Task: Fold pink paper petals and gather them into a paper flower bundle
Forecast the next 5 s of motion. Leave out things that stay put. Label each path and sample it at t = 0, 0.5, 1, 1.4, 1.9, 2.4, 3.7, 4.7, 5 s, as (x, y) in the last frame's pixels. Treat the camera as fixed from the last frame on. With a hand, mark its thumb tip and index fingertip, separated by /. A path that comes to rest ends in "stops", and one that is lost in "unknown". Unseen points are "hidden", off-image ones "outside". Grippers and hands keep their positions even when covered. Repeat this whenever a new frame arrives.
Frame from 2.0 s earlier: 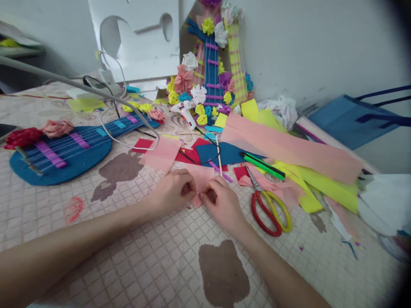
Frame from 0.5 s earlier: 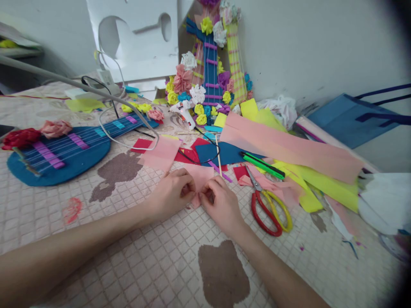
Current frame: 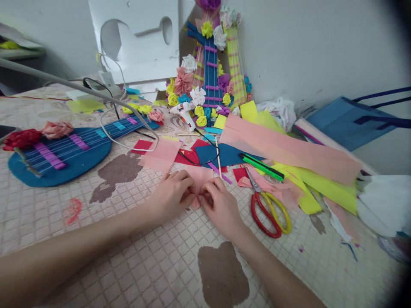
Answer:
left hand: (190, 194)/(193, 194) (192, 209)/(193, 196) (187, 190)/(188, 187) (187, 185)/(192, 187) (197, 201)/(197, 196) (196, 202)/(198, 199) (192, 199)/(192, 198) (191, 193)/(190, 192) (190, 193)/(190, 191)
right hand: (204, 196)/(202, 197) (202, 205)/(200, 198) (195, 203)/(200, 196) (194, 202)/(200, 196) (207, 198)/(206, 189) (212, 192)/(214, 187) (202, 197)/(203, 194) (215, 186)/(211, 176) (214, 184)/(210, 176)

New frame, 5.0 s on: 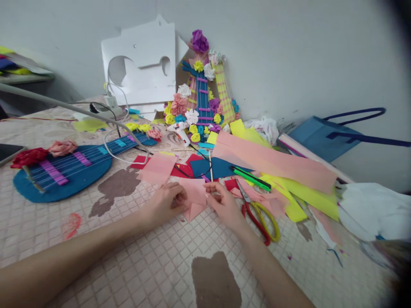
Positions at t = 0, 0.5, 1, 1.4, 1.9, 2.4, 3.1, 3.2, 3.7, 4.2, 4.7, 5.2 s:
small creased pink paper piece: (193, 196) (203, 186) (205, 185) (198, 193) (197, 195) (194, 199) (192, 203) (192, 203) (188, 205) (194, 203) stops
left hand: (185, 205)/(185, 203) (184, 181)/(188, 180) (197, 204)/(201, 201) (188, 195)/(181, 201) (183, 194)/(182, 184) (180, 192)/(175, 188) (187, 210)/(185, 216) (185, 207)/(183, 213) (174, 214)/(176, 211) (183, 207)/(182, 211) (185, 208)/(186, 212) (189, 209)/(188, 209)
right hand: (207, 195)/(203, 188) (218, 189)/(212, 185) (228, 191)/(216, 184) (234, 190)/(215, 183) (217, 195)/(208, 192) (215, 202)/(207, 200) (205, 215)/(198, 212) (208, 214)/(200, 211) (205, 215)/(199, 219) (208, 214)/(204, 220) (206, 213)/(204, 217) (200, 212)/(199, 214)

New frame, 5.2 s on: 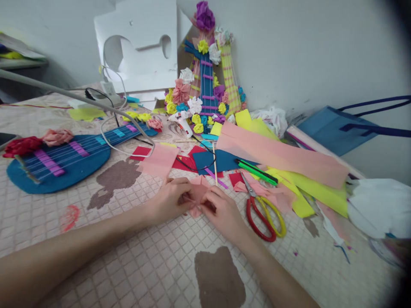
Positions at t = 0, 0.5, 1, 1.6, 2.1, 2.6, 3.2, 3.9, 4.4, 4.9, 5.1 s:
left hand: (191, 202)/(191, 202) (187, 199)/(191, 201) (188, 199)/(192, 202) (189, 200)/(192, 202) (190, 200)/(192, 202) (193, 218)/(193, 202) (189, 200)/(193, 200) (190, 198)/(191, 200) (191, 200)/(194, 201) (192, 223)/(195, 201) (195, 214)/(195, 201)
right hand: (203, 206)/(202, 208) (205, 203)/(204, 205) (206, 203)/(204, 205) (205, 202)/(203, 204) (205, 203)/(201, 204) (201, 215)/(201, 205) (205, 203)/(202, 201) (204, 201)/(203, 203) (202, 204)/(201, 203) (199, 209)/(201, 203) (195, 208)/(201, 203)

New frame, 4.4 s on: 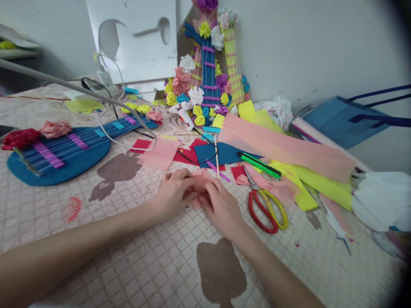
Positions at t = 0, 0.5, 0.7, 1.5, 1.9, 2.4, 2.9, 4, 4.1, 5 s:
left hand: (192, 192)/(195, 193) (193, 215)/(196, 193) (196, 206)/(196, 194) (196, 202)/(198, 197) (192, 203)/(198, 197) (197, 201)/(197, 200) (196, 206)/(196, 199) (198, 195)/(198, 201) (193, 192)/(195, 197) (188, 188)/(189, 193)
right hand: (204, 197)/(203, 196) (200, 202)/(202, 195) (197, 200)/(202, 196) (207, 199)/(204, 190) (220, 193)/(212, 190) (219, 199)/(211, 198) (217, 198)/(209, 198) (208, 201)/(204, 202) (210, 205)/(205, 198) (216, 190)/(211, 184)

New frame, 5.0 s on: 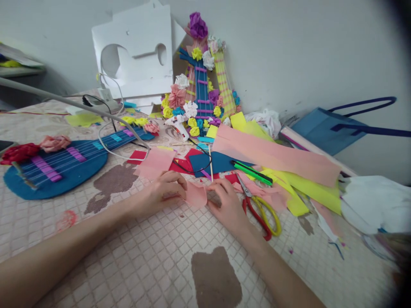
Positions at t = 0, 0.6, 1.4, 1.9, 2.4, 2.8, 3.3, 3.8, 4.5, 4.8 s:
left hand: (182, 197)/(184, 202) (184, 203)/(183, 209) (178, 201)/(176, 205) (178, 202)/(176, 205) (179, 202)/(175, 205) (180, 201)/(174, 205) (178, 201)/(173, 205) (180, 200)/(175, 204) (176, 200)/(179, 199) (182, 201)/(182, 203)
right hand: (210, 199)/(205, 193) (207, 206)/(202, 209) (203, 206)/(202, 209) (203, 204)/(202, 209) (202, 204)/(202, 207) (202, 203)/(202, 207) (202, 203)/(203, 208) (202, 204)/(203, 208) (203, 204)/(199, 202) (200, 201)/(197, 203)

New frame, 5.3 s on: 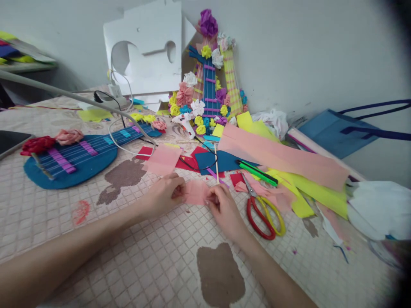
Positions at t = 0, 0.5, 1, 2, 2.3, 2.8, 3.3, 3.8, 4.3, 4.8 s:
small creased pink paper piece: (196, 192) (197, 193) (199, 193) (197, 183) (197, 187) (196, 187) (201, 192) (202, 194) stops
left hand: (180, 197)/(182, 194) (188, 197)/(184, 195) (186, 197)/(183, 194) (185, 182)/(180, 184) (198, 189)/(194, 193) (179, 186)/(184, 177) (190, 193)/(190, 197) (188, 196)/(189, 199) (189, 196)/(190, 197) (187, 200)/(190, 199)
right hand: (210, 201)/(207, 199) (209, 200)/(208, 198) (216, 195)/(215, 194) (218, 190)/(216, 185) (201, 206)/(200, 200) (211, 204)/(203, 205) (213, 202)/(208, 201) (215, 206)/(211, 208) (214, 205)/(214, 209) (214, 207)/(214, 210)

